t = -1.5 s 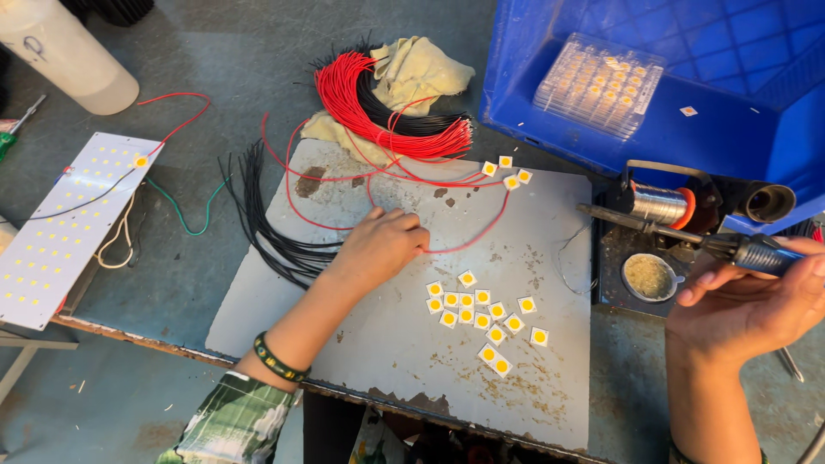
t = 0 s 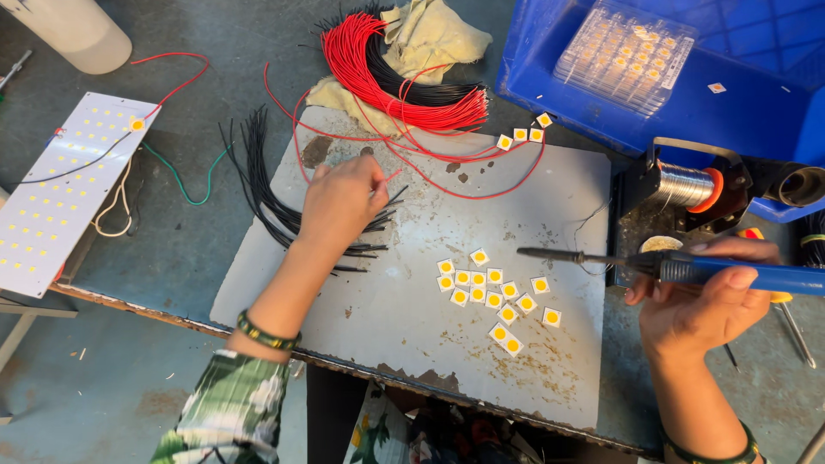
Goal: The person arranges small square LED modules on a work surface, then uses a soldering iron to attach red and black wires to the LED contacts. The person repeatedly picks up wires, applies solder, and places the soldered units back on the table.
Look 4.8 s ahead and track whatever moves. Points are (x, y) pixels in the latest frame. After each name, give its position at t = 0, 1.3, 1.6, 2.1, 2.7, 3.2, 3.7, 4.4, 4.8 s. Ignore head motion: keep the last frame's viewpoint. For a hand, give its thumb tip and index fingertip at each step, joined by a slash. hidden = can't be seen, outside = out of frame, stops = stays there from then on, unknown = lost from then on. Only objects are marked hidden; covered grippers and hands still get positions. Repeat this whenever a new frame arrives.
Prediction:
blue soldering iron: (690, 268) (650, 304) (643, 315) (593, 348) (570, 348) (568, 346) (558, 329) (513, 310) (607, 338)
single red wire: (388, 179) (318, 278) (313, 289) (315, 296) (317, 296) (316, 296) (313, 296) stops
square LED module: (459, 296) (466, 318) (475, 329) stops
left hand: (381, 188)/(374, 181) (471, 326)/(453, 304) (452, 329)/(443, 303) (443, 341)/(439, 334) (441, 338)/(439, 329) (440, 338)/(437, 330) (438, 337)/(434, 332) stops
right hand: (743, 276)/(705, 259) (665, 318)/(668, 288) (664, 324)/(657, 302) (580, 356)/(580, 326) (552, 356)/(556, 329) (550, 352)/(556, 327) (530, 316)/(550, 310) (479, 302)/(501, 315) (606, 363)/(616, 329)

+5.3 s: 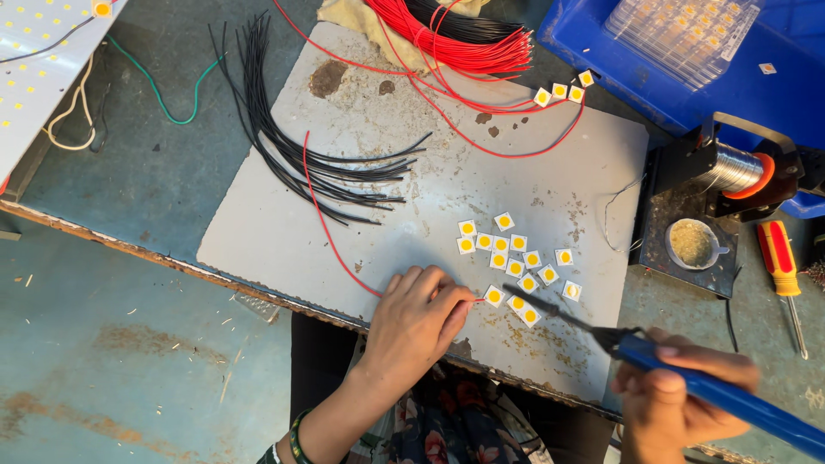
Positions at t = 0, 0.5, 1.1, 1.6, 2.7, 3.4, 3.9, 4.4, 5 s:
blue soldering iron: (664, 363) (638, 359) (638, 357) (634, 357) (636, 357) outside outside outside outside
single red wire: (334, 249) (332, 246) (332, 245) (332, 245) (332, 248) (335, 245) (336, 247) (338, 227) (475, 140)
square LED module: (494, 295) (494, 295) (494, 295) (494, 295) (494, 295) (494, 295) (494, 295) (511, 251) (612, 130)
left hand: (469, 306)/(467, 299) (466, 305)/(462, 297) (466, 303)/(460, 298) (465, 304)/(462, 297) (465, 307)/(461, 301) (472, 312)/(471, 302) (482, 315)/(481, 305) (496, 274)/(496, 263) (614, 143)/(610, 114)
right hand: (667, 371)/(684, 354) (623, 354)/(640, 333) (619, 348)/(637, 332) (615, 347)/(635, 331) (605, 346)/(628, 330) outside outside (765, 292)/(808, 271) (619, 332)/(636, 317)

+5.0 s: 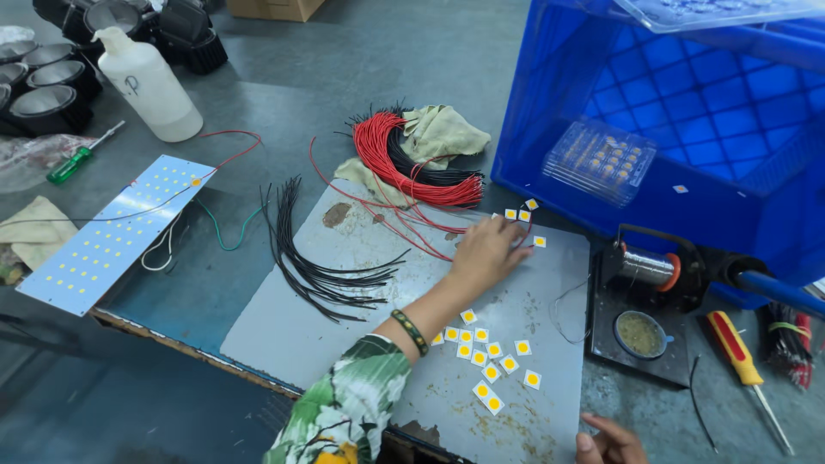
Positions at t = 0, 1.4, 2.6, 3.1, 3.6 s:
single red wire: (432, 253) (458, 258) stops
small bunch of red wires: hidden (399, 165) (425, 193) (422, 197) (438, 198)
left hand: (530, 250)/(523, 230) (415, 156)/(417, 153) (404, 183)/(407, 164) (405, 186)/(394, 181) (413, 195)/(426, 170)
right hand: (575, 418)/(591, 403) (409, 190)/(430, 166) (459, 184)/(455, 200) (437, 199)/(435, 211) (473, 190)/(464, 205)

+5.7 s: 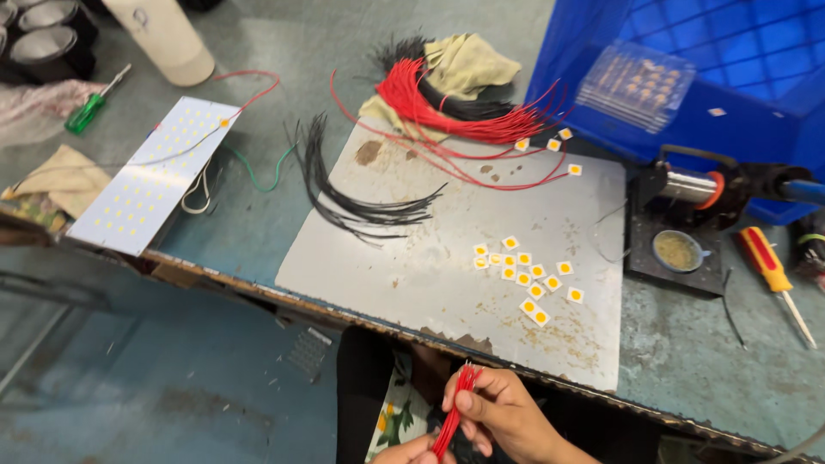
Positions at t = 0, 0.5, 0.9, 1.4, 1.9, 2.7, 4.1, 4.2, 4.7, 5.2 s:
small bunch of red wires: (454, 410) (513, 370) (553, 376) (560, 369) (555, 369) (556, 370) (536, 343) (536, 341) (536, 338) (545, 340)
left hand: (437, 436)/(455, 447) (506, 384)/(506, 399) (550, 383)/(545, 409) (562, 375)/(559, 394) (557, 374)/(555, 389) (563, 373)/(558, 387) (541, 339)/(537, 352) (539, 340)/(534, 352) (542, 333)/(534, 351) (547, 335)/(549, 355)
right hand: (463, 392)/(453, 406) (558, 348)/(517, 341) (688, 316)/(538, 277) (704, 322)/(549, 270) (677, 321)/(532, 269) (666, 322)/(521, 278) (551, 351)/(552, 341) (550, 350)/(555, 339) (548, 351)/(557, 337) (575, 336)/(565, 325)

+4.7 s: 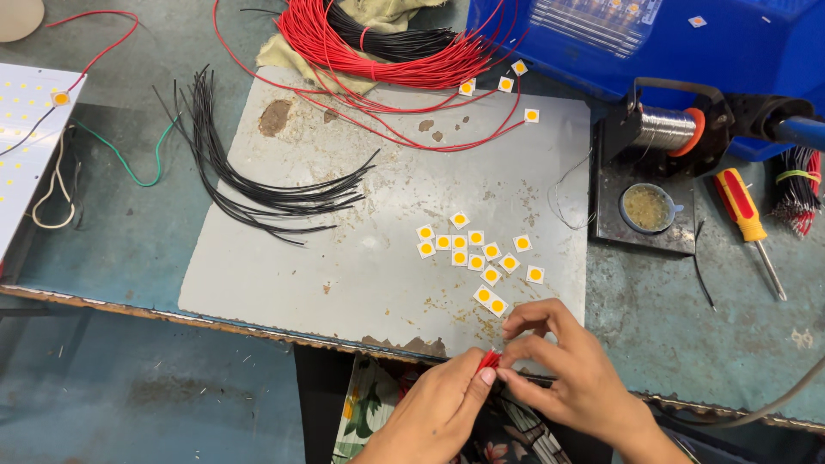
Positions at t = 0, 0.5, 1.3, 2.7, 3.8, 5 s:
small bunch of red wires: (487, 363) (497, 368) (518, 375) (528, 343) (560, 280) (559, 290)
left hand: (492, 366)/(485, 378) (498, 369)/(503, 381) (525, 380)/(519, 399) (691, 270)/(654, 291) (655, 202)/(646, 196) (652, 209)/(645, 205)
right hand: (503, 374)/(512, 359) (531, 364)/(520, 342) (563, 386)/(511, 308) (562, 365)/(549, 294) (612, 332)/(546, 270) (611, 333)/(546, 290)

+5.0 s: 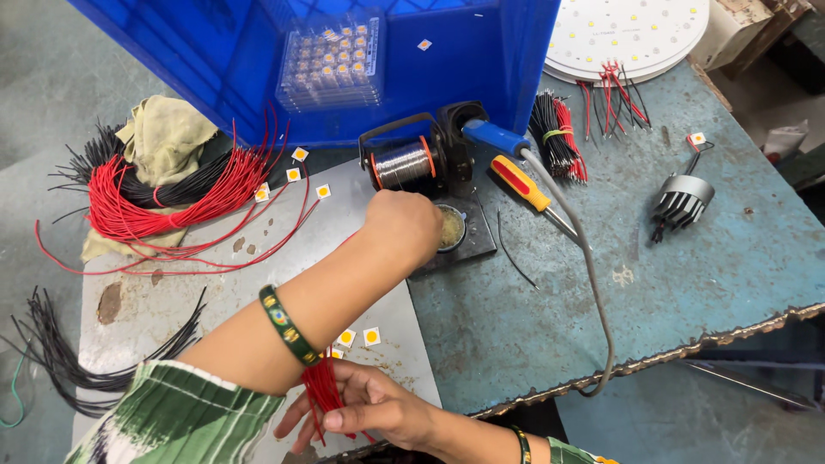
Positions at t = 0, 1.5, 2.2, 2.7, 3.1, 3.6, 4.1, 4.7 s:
small bunch of red wires: (321, 380) (329, 381) (304, 372) (308, 377) (306, 382) (306, 378) (309, 374) (308, 368)
left hand: (417, 242)/(418, 237) (434, 231)/(433, 230) (394, 234)/(383, 245) (403, 235)/(393, 245) (412, 231)/(405, 243) (401, 231)/(394, 244) (414, 228)/(398, 255) (405, 229)/(393, 250)
right hand: (333, 422)/(294, 395) (338, 413)/(301, 392) (327, 424)/(287, 414) stops

